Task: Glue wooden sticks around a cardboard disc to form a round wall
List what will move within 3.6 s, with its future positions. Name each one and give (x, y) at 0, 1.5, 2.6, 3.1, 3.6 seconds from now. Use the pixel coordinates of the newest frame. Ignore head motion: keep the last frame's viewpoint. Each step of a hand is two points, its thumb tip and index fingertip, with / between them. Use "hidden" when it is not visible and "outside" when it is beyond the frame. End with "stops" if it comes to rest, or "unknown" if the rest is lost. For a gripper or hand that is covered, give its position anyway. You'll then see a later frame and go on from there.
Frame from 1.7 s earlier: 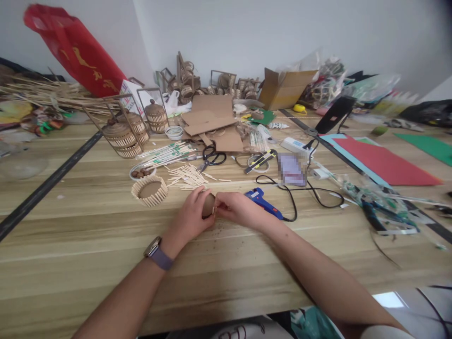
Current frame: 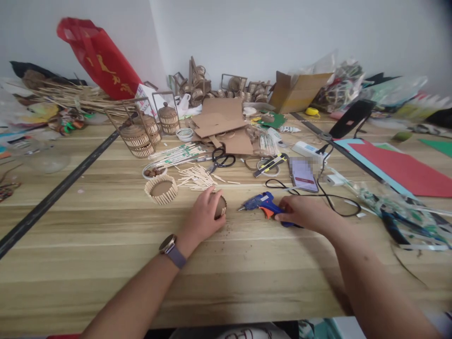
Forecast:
blue hot glue gun: (265, 203) (257, 209) (255, 209) (254, 210) (260, 202)
right hand: (276, 213)/(282, 213) (248, 218)/(240, 213) (245, 220)/(237, 212) (245, 220)/(238, 211) (248, 211)/(243, 206)

